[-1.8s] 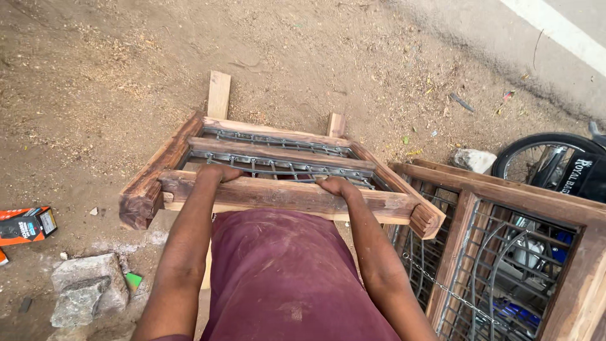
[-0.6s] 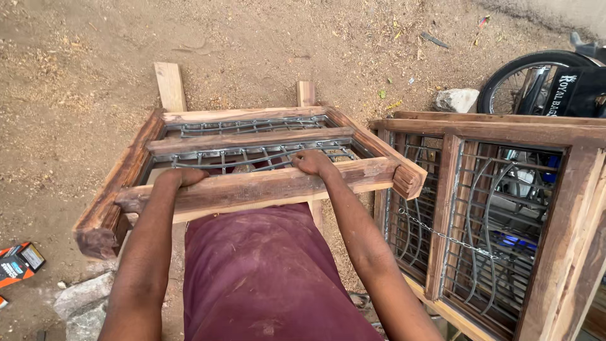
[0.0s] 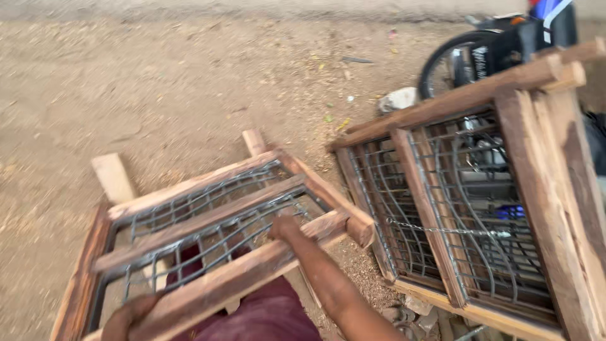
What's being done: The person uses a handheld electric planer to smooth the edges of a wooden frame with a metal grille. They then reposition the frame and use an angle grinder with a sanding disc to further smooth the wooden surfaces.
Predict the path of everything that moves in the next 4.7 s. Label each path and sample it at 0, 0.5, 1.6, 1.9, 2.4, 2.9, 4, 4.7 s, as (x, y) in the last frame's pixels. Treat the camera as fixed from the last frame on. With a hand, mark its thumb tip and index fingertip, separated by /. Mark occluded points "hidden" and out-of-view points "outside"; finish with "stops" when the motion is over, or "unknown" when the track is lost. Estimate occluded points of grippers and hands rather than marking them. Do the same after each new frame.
wooden window frame with metal grille: (206, 224) (237, 234) (216, 257) (219, 255) (219, 255) (234, 244) stops
right hand: (271, 234)/(278, 227) (277, 262)/(280, 263) (272, 278)/(276, 275) (271, 278)/(275, 276) (270, 275)/(273, 274) (281, 313)/(282, 307) outside outside

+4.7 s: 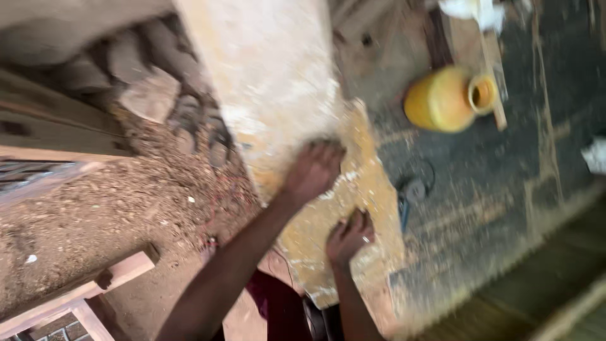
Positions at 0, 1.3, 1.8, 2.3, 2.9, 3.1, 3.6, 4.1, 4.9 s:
angle grinder with red sanding disc: (409, 199) (409, 199) (408, 205) (466, 188) outside hidden outside outside (169, 319)
white and orange extension socket box: (293, 177) (293, 177) (293, 177) (293, 177) (293, 177) (293, 177) (293, 177) (293, 177) (310, 164)
right hand: (345, 221)/(359, 209) (373, 192)/(372, 197) (391, 217)/(404, 217) (445, 200)/(450, 197) unknown

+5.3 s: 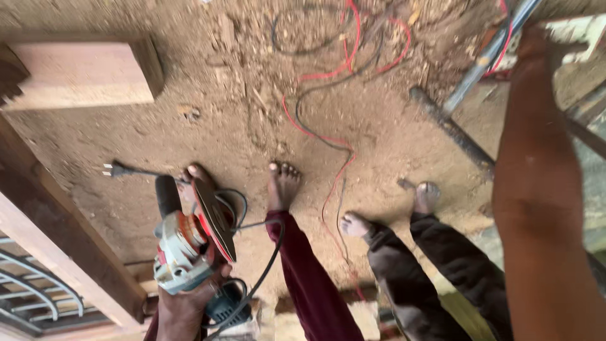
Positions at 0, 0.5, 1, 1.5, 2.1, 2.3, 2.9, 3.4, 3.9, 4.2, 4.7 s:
angle grinder with red sanding disc: (197, 265) (230, 260) (238, 258) (236, 260) (232, 267) (233, 265) outside outside (106, 330) (77, 318) (136, 290)
white and orange extension socket box: (554, 43) (561, 55) (389, 114) (410, 84) (405, 88) stops
left hand: (228, 271)/(211, 245) (254, 263)/(238, 235) (262, 261)/(247, 238) (266, 258)/(248, 236) (259, 262)/(244, 241) (261, 262)/(245, 242) outside/(180, 320) outside/(151, 337) (160, 299)/(95, 319) (60, 320)/(83, 282) (151, 280)/(138, 253)
right hand: (514, 10)/(528, 14) (550, 49)/(590, 31) (363, 129)/(425, 113) (372, 119)/(415, 91) (377, 109)/(379, 119) (359, 114)/(363, 119) (270, 198)/(260, 193) (229, 134)/(246, 135) (356, 158)/(361, 165) (401, 153)/(407, 162) (383, 125)/(387, 136)

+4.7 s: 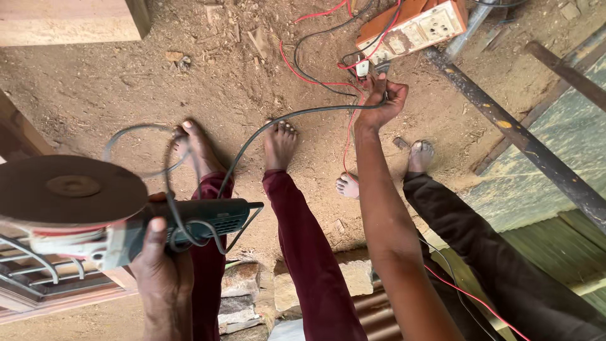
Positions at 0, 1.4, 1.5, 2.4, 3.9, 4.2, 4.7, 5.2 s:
angle grinder with red sanding disc: (142, 230) (153, 222) (156, 228) outside outside outside outside outside
left hand: (156, 223)/(138, 200) (192, 216)/(172, 195) (191, 221)/(164, 197) outside outside outside outside outside
right hand: (384, 72)/(388, 85) (405, 45)/(422, 38) (413, 58)/(436, 34) (443, 251)/(450, 229) outside outside outside outside

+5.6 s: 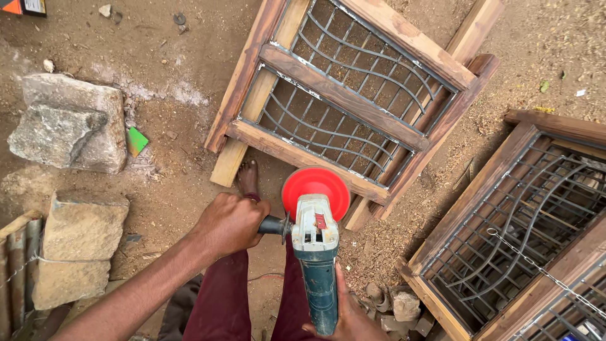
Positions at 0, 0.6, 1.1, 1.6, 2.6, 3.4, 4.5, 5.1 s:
angle grinder with red sanding disc: (315, 251) (319, 209) (327, 68) outside outside outside (282, 19) outside
left hand: (251, 225)/(255, 216) (252, 179)/(257, 169) (266, 35)/(266, 29) outside outside outside outside outside
right hand: (309, 328)/(345, 263) (304, 278)/(322, 227) (312, 116)/(330, 96) (288, 2)/outside outside (292, 0)/(291, 17) (276, 18)/(273, 32) outside

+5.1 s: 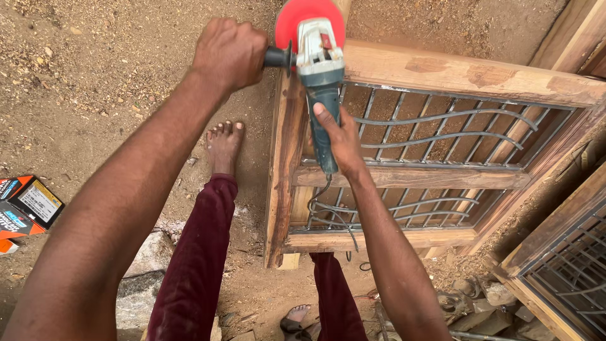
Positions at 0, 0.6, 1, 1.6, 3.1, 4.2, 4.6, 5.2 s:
angle grinder with red sanding disc: (321, 81) (315, 134) (350, 109) (394, 114) (299, 203) (294, 217) (300, 151) (389, 124)
left hand: (255, 53)/(250, 54) (251, 107)/(255, 114) (284, 97)/(284, 101) (327, 102)/(328, 100) (242, 184)/(243, 187) (242, 203)/(242, 206) (239, 140)/(238, 141) (321, 113)/(324, 111)
right hand: (321, 109)/(317, 111) (312, 158)/(315, 156) (354, 137)/(352, 143) (399, 141)/(392, 144) (297, 223)/(297, 216) (293, 236)/(296, 227) (302, 178)/(307, 170) (397, 148)/(390, 154)

